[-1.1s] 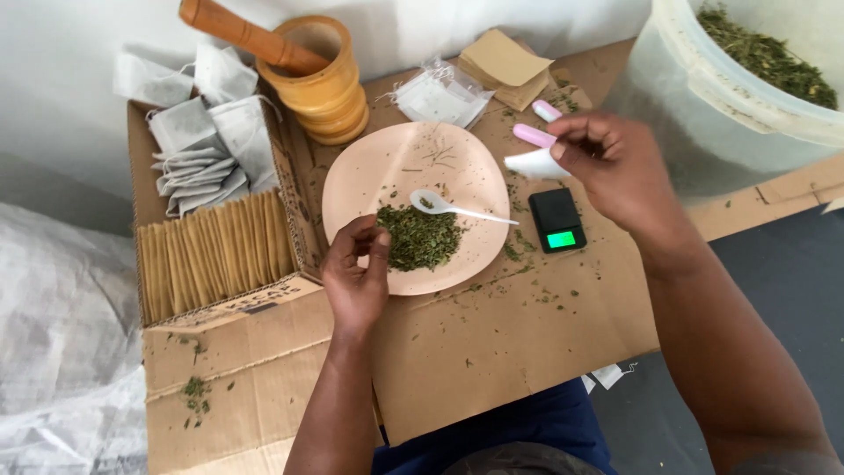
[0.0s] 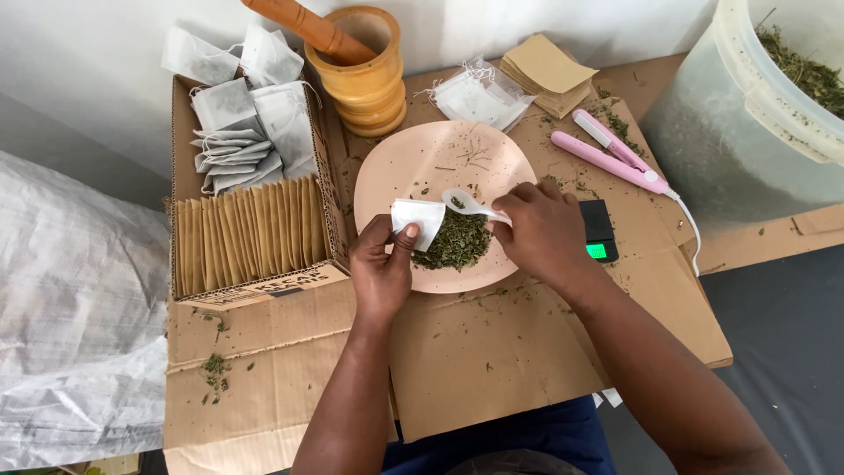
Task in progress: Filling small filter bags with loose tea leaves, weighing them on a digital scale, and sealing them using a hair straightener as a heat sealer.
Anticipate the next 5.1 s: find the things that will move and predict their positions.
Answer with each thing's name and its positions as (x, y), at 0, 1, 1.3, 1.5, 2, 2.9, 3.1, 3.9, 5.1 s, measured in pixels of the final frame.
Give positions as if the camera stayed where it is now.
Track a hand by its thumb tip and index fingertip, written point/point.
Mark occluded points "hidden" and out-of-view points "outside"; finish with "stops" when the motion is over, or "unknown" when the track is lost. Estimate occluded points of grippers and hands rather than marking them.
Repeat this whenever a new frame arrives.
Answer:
white filter bag: (418, 222) (423, 228) (425, 232) (429, 233) (425, 223) (443, 216) (445, 217) (442, 215) (437, 212)
white plastic spoon: (477, 208) (470, 188) (467, 198) (467, 210) (472, 208) (478, 205) (479, 211) stops
left hand: (413, 225)/(415, 233) (412, 226)/(414, 230) (414, 226)/(416, 231) (420, 228)/(416, 215) (420, 234)/(391, 202) (425, 241)/(417, 209) (427, 240)/(420, 206) (418, 234)/(413, 203) (415, 232)/(410, 201)
right hand: (497, 225)/(495, 210) (502, 189)/(496, 185) (499, 194)/(489, 192) (491, 203)/(482, 203) (499, 205)/(490, 203) (499, 204)/(489, 200) (493, 213)/(483, 207) (492, 209)/(477, 205) (487, 212)/(475, 206)

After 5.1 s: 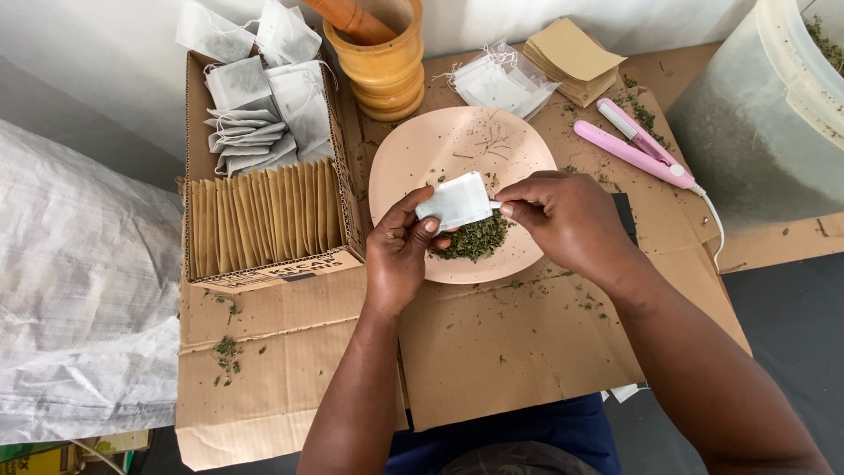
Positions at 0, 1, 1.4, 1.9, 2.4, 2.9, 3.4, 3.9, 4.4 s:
white filter bag: (455, 202) (454, 200) (455, 201) (451, 200) (444, 196) (435, 192) (450, 200) (456, 202) (467, 215)
white plastic spoon: (494, 205) (495, 203) (496, 203) (502, 194) (520, 179) (514, 197) (502, 199) (494, 191) (485, 181)
left hand: (432, 222)/(427, 190) (430, 222)/(425, 191) (431, 222)/(426, 189) (428, 219)/(423, 188) (420, 217)/(414, 187) (413, 213)/(401, 180) (426, 217)/(417, 185) (433, 219)/(426, 188) (438, 223)/(442, 202)
right hand: (509, 204)/(496, 197) (511, 203)/(502, 195) (512, 206)/(501, 198) (531, 200)/(522, 190) (555, 188)/(548, 177) (546, 201)/(534, 194) (519, 205)/(511, 190) (497, 196)/(485, 188) (500, 209)/(482, 205)

